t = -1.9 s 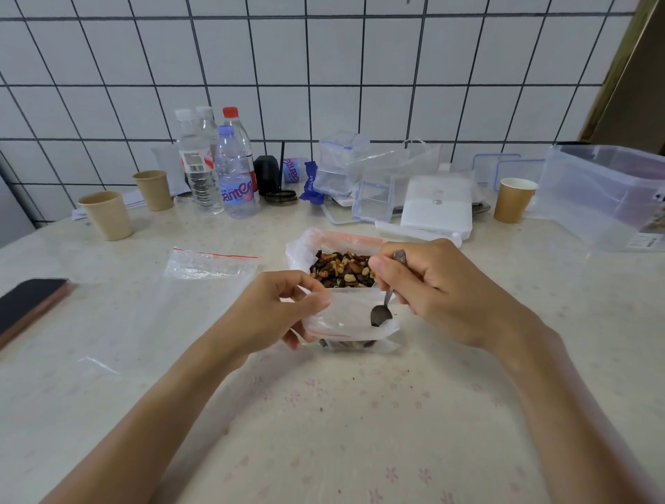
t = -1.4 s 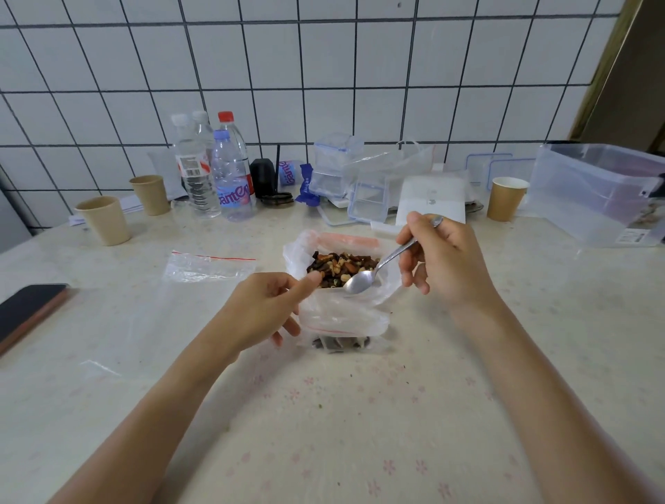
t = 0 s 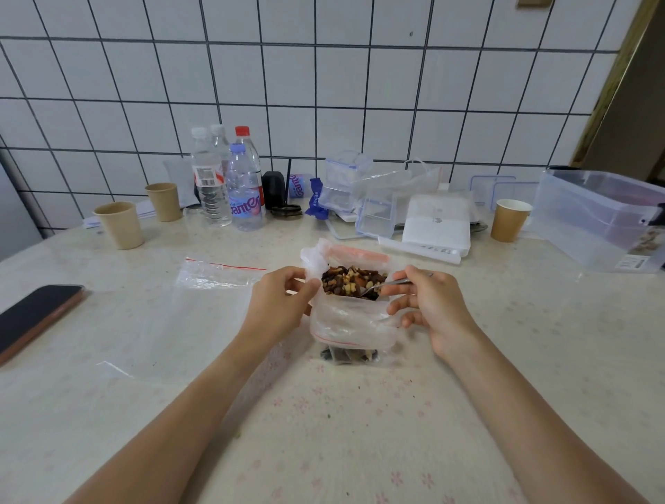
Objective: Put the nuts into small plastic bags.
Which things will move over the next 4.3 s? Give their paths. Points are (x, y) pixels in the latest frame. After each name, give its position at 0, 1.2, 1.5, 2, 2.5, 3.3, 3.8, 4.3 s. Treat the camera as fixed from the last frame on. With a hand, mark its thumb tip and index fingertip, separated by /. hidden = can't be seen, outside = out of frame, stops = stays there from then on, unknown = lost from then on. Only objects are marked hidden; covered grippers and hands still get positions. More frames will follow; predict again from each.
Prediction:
metal spoon: (382, 285) (395, 301) (394, 290) (395, 273) (378, 281) (373, 282) (375, 276) (389, 278)
left hand: (315, 277)/(314, 273) (331, 302)/(330, 312) (335, 300)/(328, 317) (304, 268)/(283, 271) (326, 257)/(312, 256) (329, 257)/(324, 249) (322, 256)/(313, 246) (321, 283)/(305, 305)
right hand: (408, 271)/(392, 282) (381, 255)/(368, 287) (401, 239)/(398, 280) (423, 242)/(405, 265) (388, 265)/(376, 278) (390, 272)/(375, 279) (401, 265)/(383, 274) (424, 249)/(406, 269)

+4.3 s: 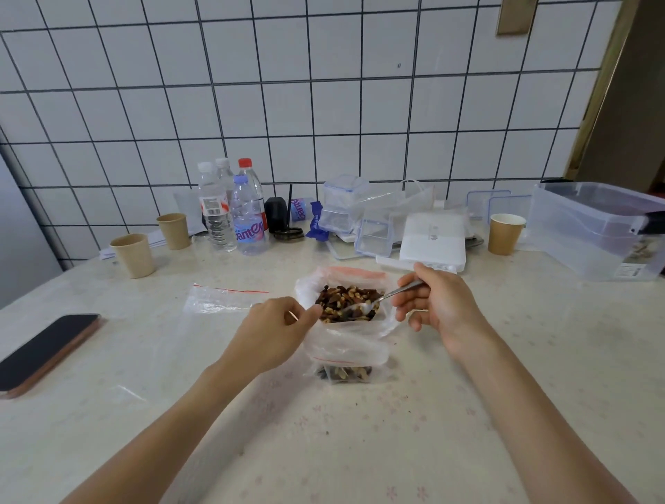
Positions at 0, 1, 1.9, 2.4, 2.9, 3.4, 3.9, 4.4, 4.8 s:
metal spoon: (382, 297) (391, 299) (371, 305) (372, 303) (370, 300) (385, 285) (367, 313) (365, 309) (385, 291)
left hand: (319, 304)/(305, 326) (320, 318)/(315, 341) (317, 299)/(309, 292) (318, 293)/(313, 286) (314, 287)/(310, 284) (313, 303)/(302, 325) (320, 315)/(326, 330) (310, 319)/(320, 335) (297, 293)/(297, 314)
right hand: (415, 268)/(398, 287) (412, 248)/(401, 286) (380, 285)/(370, 304) (394, 282)/(380, 299) (396, 287)/(376, 297) (421, 262)/(398, 280) (385, 265)/(372, 299) (385, 265)/(372, 298) (420, 263)/(401, 283)

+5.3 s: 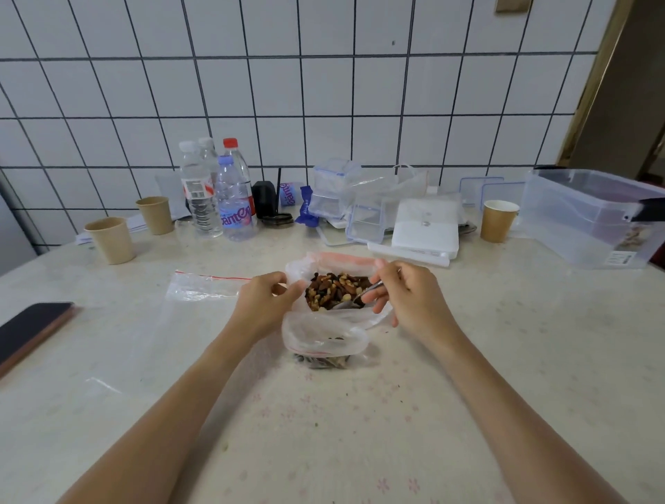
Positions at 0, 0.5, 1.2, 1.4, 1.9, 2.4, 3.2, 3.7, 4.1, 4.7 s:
metal spoon: (365, 291) (358, 291) (358, 285) (362, 275) (376, 284) (374, 316) (373, 284) (352, 296) (355, 294) (359, 292)
left hand: (305, 279)/(295, 300) (303, 274)/(309, 280) (303, 274)/(308, 273) (296, 271)/(291, 278) (318, 302)/(304, 330) (320, 312)/(319, 326) (292, 273)/(274, 280) (306, 268)/(305, 284) (308, 269)/(311, 268) (308, 266)/(313, 269)
right hand: (380, 261)/(372, 285) (374, 272)/(361, 288) (384, 271)/(366, 282) (399, 262)/(378, 273) (410, 242)/(393, 270) (367, 256)/(362, 298) (408, 247)/(388, 274) (360, 275)/(351, 288) (366, 270)/(354, 286) (379, 276)/(361, 287)

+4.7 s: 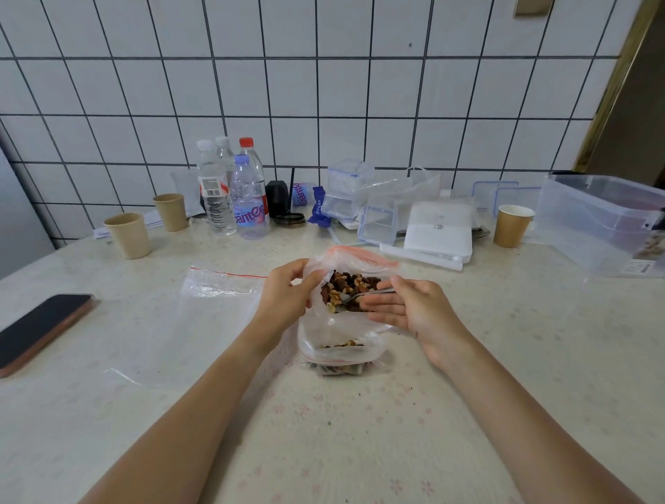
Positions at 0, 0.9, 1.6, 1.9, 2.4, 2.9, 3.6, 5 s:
metal spoon: (372, 293) (392, 283) (362, 309) (376, 294) (389, 286) (382, 292) (366, 299) (386, 307)
left hand: (322, 265)/(327, 268) (317, 279)/(306, 298) (327, 306)/(329, 326) (326, 306)/(324, 330) (310, 274)/(294, 296) (319, 284)/(308, 302) (322, 281)/(317, 297) (332, 311)/(330, 320)
right hand: (393, 277)/(374, 288) (428, 251)/(404, 273) (365, 268)/(353, 286) (405, 240)/(388, 277) (415, 250)/(400, 277) (392, 262)/(384, 286) (379, 276)/(370, 292) (408, 257)/(398, 287)

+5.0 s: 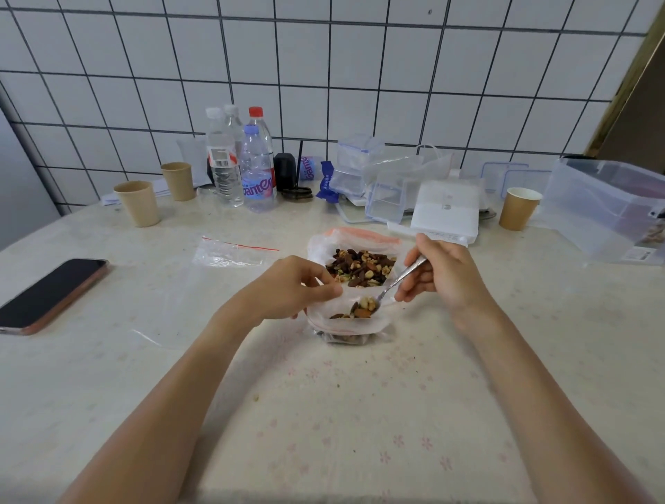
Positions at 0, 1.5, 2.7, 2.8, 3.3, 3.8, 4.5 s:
metal spoon: (395, 283) (394, 271) (380, 263) (381, 261) (403, 254) (381, 279) (399, 259)
left hand: (343, 284)/(339, 293) (326, 260)/(317, 274) (322, 251)/(323, 252) (321, 249)/(318, 251) (347, 276)/(330, 296) (345, 282)/(342, 295) (322, 257)/(306, 287)
right hand: (419, 235)/(407, 264) (405, 248)/(397, 267) (405, 256)/(390, 262) (413, 253)/(395, 260) (439, 229)/(417, 245) (392, 242)/(375, 254) (439, 232)/(419, 250)

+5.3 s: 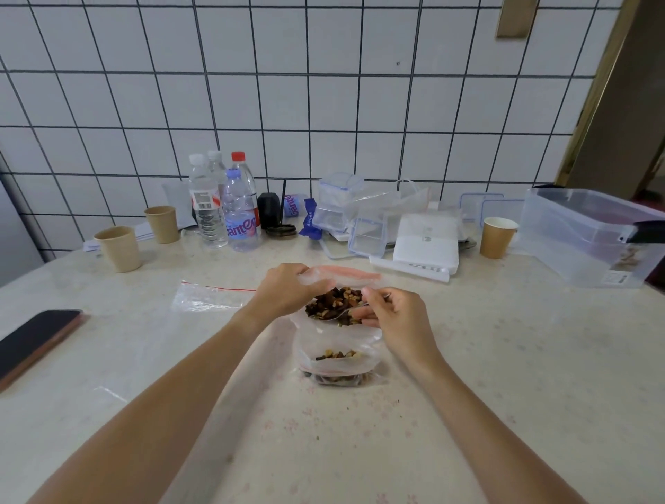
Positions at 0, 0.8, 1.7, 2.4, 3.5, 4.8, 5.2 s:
metal spoon: (359, 306) (358, 303) (383, 300) (354, 321) (361, 301) (369, 298) (371, 296)
left hand: (331, 279)/(313, 279) (329, 270)/(326, 264) (318, 316)/(308, 334) (307, 324)/(307, 337) (319, 265)/(322, 267) (319, 259)/(326, 259) (317, 256)/(325, 256)
right hand: (367, 289)/(360, 298) (373, 292)/(360, 295) (410, 267)/(396, 288) (370, 275)/(358, 304) (380, 279)/(370, 281) (387, 288)/(371, 294) (399, 288)/(381, 294)

